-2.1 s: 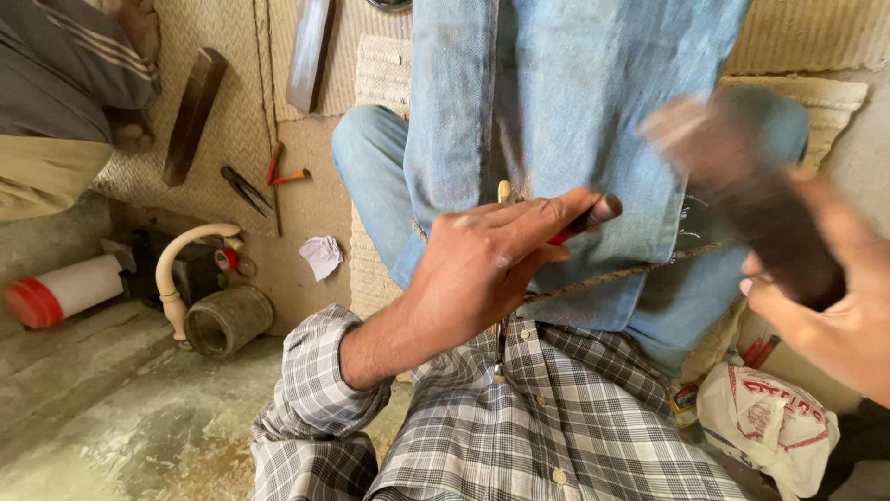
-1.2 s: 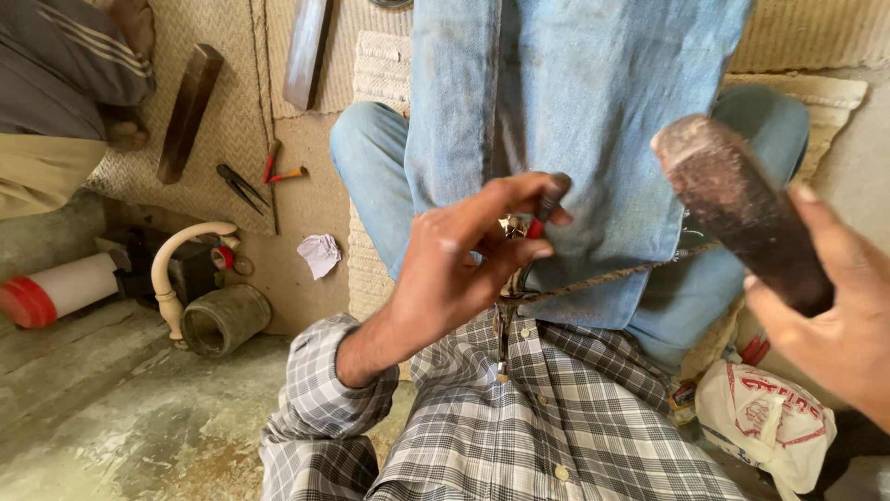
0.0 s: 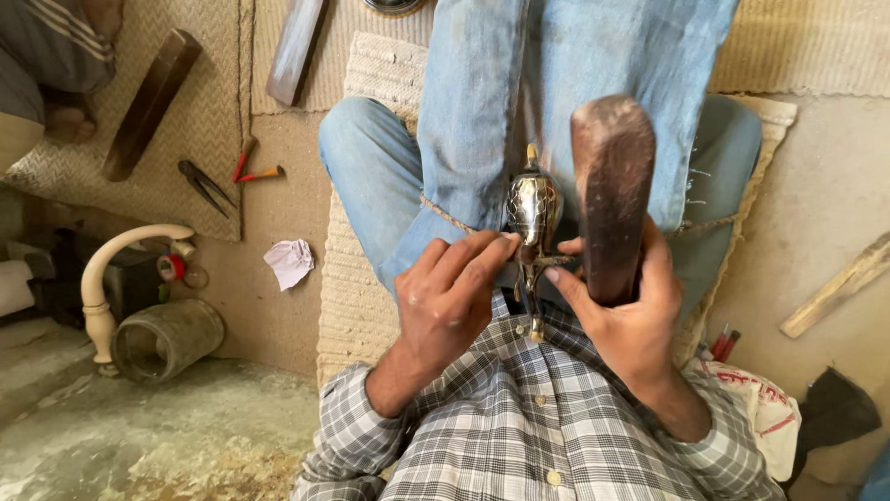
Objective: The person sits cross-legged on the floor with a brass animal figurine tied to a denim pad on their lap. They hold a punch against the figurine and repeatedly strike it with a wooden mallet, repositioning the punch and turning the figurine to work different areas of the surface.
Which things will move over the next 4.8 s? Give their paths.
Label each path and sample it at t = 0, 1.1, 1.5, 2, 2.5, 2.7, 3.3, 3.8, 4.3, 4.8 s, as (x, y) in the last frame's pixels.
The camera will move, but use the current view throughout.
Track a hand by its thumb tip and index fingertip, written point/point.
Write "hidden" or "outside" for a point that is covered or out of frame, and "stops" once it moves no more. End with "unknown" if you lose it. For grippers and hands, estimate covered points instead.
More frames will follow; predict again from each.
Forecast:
dark wooden mallet: (612, 199) (620, 169) (676, 183) (777, 269) (847, 204) (843, 304) (727, 207) (768, 221) (835, 231) (845, 281)
metal punch with red band: hidden (522, 221) (494, 238) (570, 212) (582, 209) (586, 210) (584, 226) (615, 236) (627, 245) (624, 267)
twisted rope: (559, 259) (558, 235) (565, 232) (615, 236) stops
left hand: (489, 265)/(511, 234) (505, 233)/(515, 203) (487, 247)/(498, 216) (572, 240)/(580, 177) (581, 237)/(602, 168) (581, 240)/(601, 178) (582, 251)/(605, 178) (589, 254)/(633, 205) (599, 266)/(651, 222) (571, 273)/(634, 238)
right hand: (555, 269)/(616, 207) (552, 247)/(638, 187) (579, 267)/(635, 226) (692, 282)/(771, 253) (784, 275)/(805, 269) (799, 252)/(817, 247) (798, 280)/(811, 226) (787, 301)/(810, 253) (772, 301)/(778, 295) (785, 311)/(802, 310)

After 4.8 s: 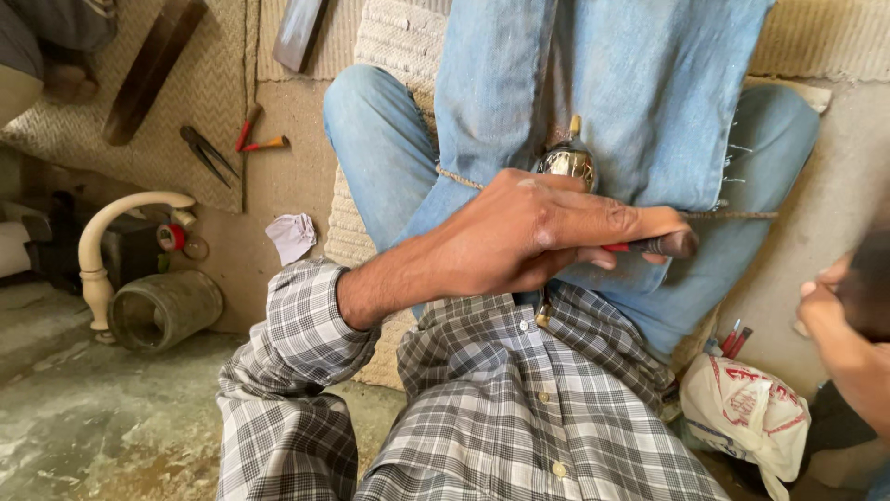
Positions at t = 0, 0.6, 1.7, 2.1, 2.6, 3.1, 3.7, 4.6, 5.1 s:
dark wooden mallet: (871, 278) (800, 244) (844, 125) (779, 147) (822, 103) (805, 113) outside hidden hidden
metal punch with red band: (645, 246) (613, 215) (595, 203) (581, 193) (569, 205) (563, 213) (407, 187) (522, 183) (483, 249)
brass elephant figurine: (567, 170) (567, 170) (567, 170) (567, 170) (567, 170) (567, 170) (567, 170) (554, 209) (641, 228)
twisted rope: (716, 214) (716, 214) (716, 214) (716, 214) (716, 214) (716, 214) (716, 214) (610, 211) (545, 263)
left hand: (587, 252)/(659, 214) (587, 228)/(635, 182) (578, 226)/(598, 174) (582, 218)/(587, 160) (575, 225)/(574, 168) (573, 234)/(571, 185) (445, 202)/(403, 154) (518, 186)/(542, 143) (491, 247)/(520, 227)
right hand: (803, 307)/(821, 307) (805, 305)/(809, 302) (861, 212)/(849, 218) (854, 169)/(819, 189) (830, 202)/(825, 206) (817, 214)/(829, 147) (840, 197)/outside (527, 253)/(541, 241) (818, 229)/(762, 224)

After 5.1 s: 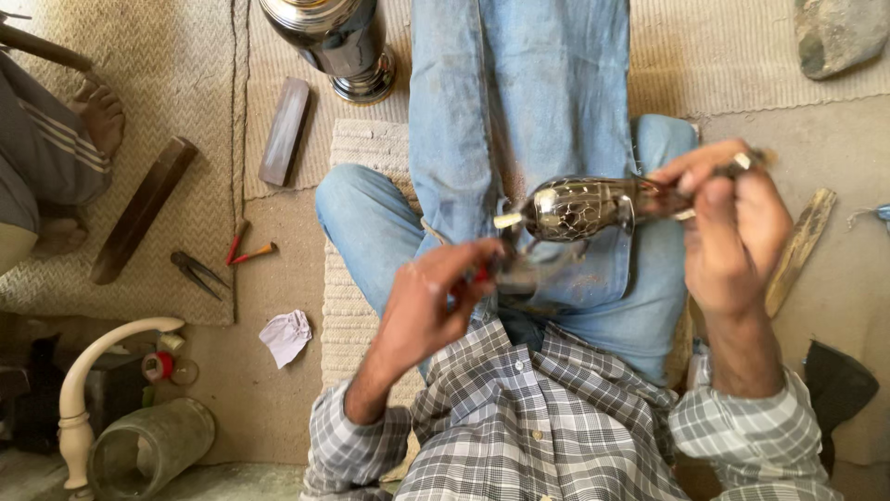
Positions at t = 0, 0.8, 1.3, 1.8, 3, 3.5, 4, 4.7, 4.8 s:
dark wooden mallet: hidden hidden hidden hidden hidden hidden (715, 220) (800, 286) (814, 290)
metal punch with red band: (480, 277) (497, 294) hidden hidden hidden (519, 154) (553, 89) (573, 99) (576, 90)
brass elephant figurine: (598, 206) (531, 245) (523, 233) (512, 212) (524, 210) stops
twisted rope: (535, 264) (557, 282) (548, 252) (532, 233) (571, 204) (578, 209) stops
left hand: (486, 275)/(505, 250) (502, 300)/(507, 269) (500, 318)/(527, 269) (476, 273)/(503, 229) (483, 213)/(509, 181) (499, 174)/(518, 124) (570, 110)/(563, 69) (567, 129)/(571, 71) (576, 114)/(581, 53)
right hand: (714, 181)/(681, 196) (554, 216)/(558, 185) (564, 238)/(559, 204) (550, 241)/(543, 211) (602, 210)/(602, 193) (707, 240)/(718, 212) (703, 263)/(718, 231) (787, 261)/(804, 243) (783, 260)/(795, 248)

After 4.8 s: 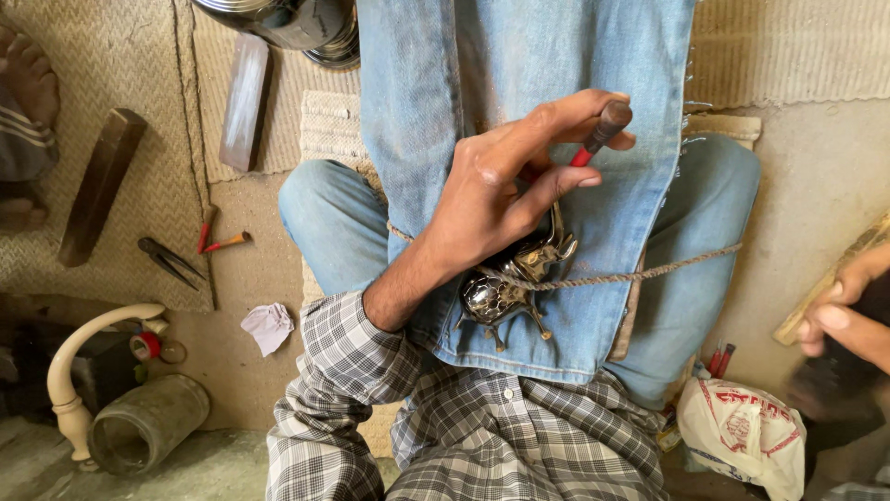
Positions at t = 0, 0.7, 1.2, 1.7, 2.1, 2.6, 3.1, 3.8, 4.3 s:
dark wooden mallet: (848, 355) hidden hidden (832, 50) (798, 56) (826, 54) (856, 50) (763, 97) (736, 143)
metal punch with red band: (592, 143) (589, 146) (589, 141) (590, 140) (586, 148) (577, 147) (609, 166) (568, 154) (581, 172)
left hand: (589, 170)/(605, 98) (585, 171)/(598, 96) (585, 172)/(597, 98) (585, 174)/(590, 99) (582, 181)/(586, 109) (584, 176)/(585, 109) (597, 194)/(617, 131) (577, 182)/(566, 124) (584, 196)/(584, 120)
right hand: (822, 311)/(841, 301) (818, 232)/(839, 211) (818, 206)/(839, 175) (806, 189)/(825, 148) (807, 194)/(828, 146) (802, 201)/(820, 146) (813, 223)/(831, 159) (807, 220)/(822, 148) (802, 209)/(816, 129)

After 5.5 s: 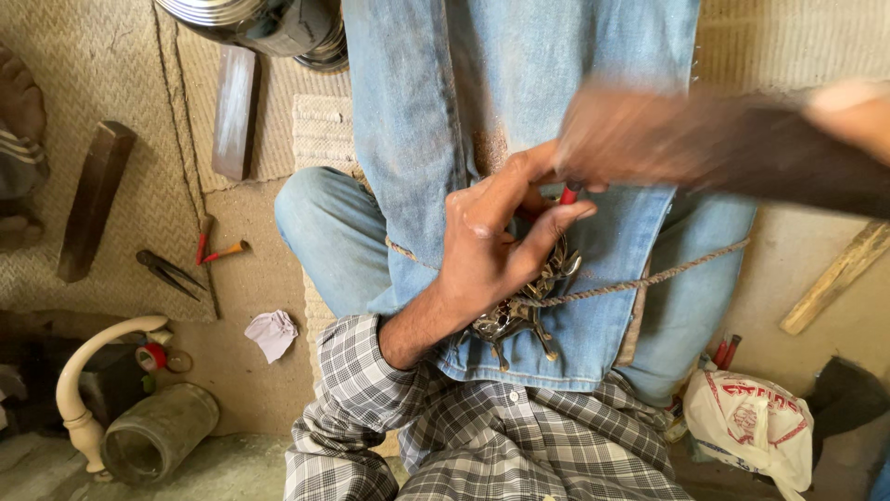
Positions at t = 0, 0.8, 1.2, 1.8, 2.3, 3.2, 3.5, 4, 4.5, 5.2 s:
dark wooden mallet: (723, 146) (844, 183) (808, 282) (819, 229) (807, 187) (719, 158) (737, 133) (740, 162) (825, 254) (888, 265)
metal punch with red band: (570, 192) (619, 213) (622, 255) (585, 193) (586, 196) (564, 199) (560, 186) (590, 193) (629, 243) (636, 236)
left hand: (580, 205)/(571, 141) (593, 233)/(647, 180) (555, 240)/(659, 235) (586, 211)/(618, 156) (580, 220)/(618, 163) (571, 209)/(575, 139) (572, 210)/(557, 153) (585, 217)/(602, 146) (565, 240)/(670, 212) (607, 251)/(684, 209)
right hand: (819, 215)/(833, 112) (800, 277)/(844, 205) (791, 294)/(876, 278) (746, 288)/(828, 241) (781, 256)/(874, 191) (816, 211)/(803, 90) (851, 185)/(819, 80) (817, 226)/(840, 100) (783, 295)/(844, 267) (791, 302)/(859, 287)

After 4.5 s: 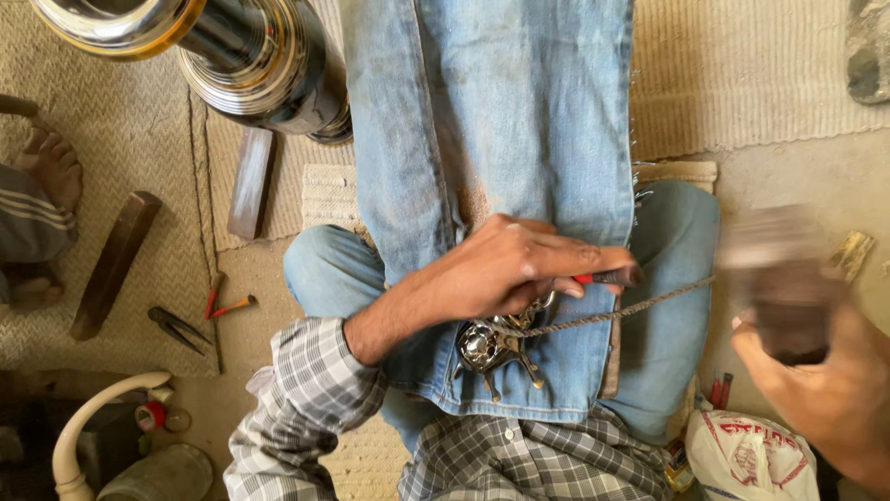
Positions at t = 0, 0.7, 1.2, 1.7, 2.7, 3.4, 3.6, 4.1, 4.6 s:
dark wooden mallet: (779, 285) (838, 294) (735, 247) (674, 226) (741, 232) (846, 392) (843, 387) (733, 347) (732, 362)
metal punch with red band: (598, 278) (602, 271) (575, 253) (558, 248) (586, 248) (602, 286) (602, 284) (601, 293) (601, 317)
left hand: (544, 279)/(627, 250) (579, 287)/(637, 247) (549, 269)/(598, 221) (562, 265)/(568, 221) (571, 274)/(600, 216) (563, 288)/(622, 264) (581, 298)/(628, 263) (572, 297)/(639, 277) (576, 325)/(640, 310)
right hand: (751, 326)/(795, 296) (762, 333)/(818, 316) (747, 299)/(769, 249) (757, 285)/(718, 203) (752, 310)/(759, 225) (782, 369)/(805, 383) (785, 367)/(805, 376) (725, 353)/(791, 334) (746, 369)/(757, 370)

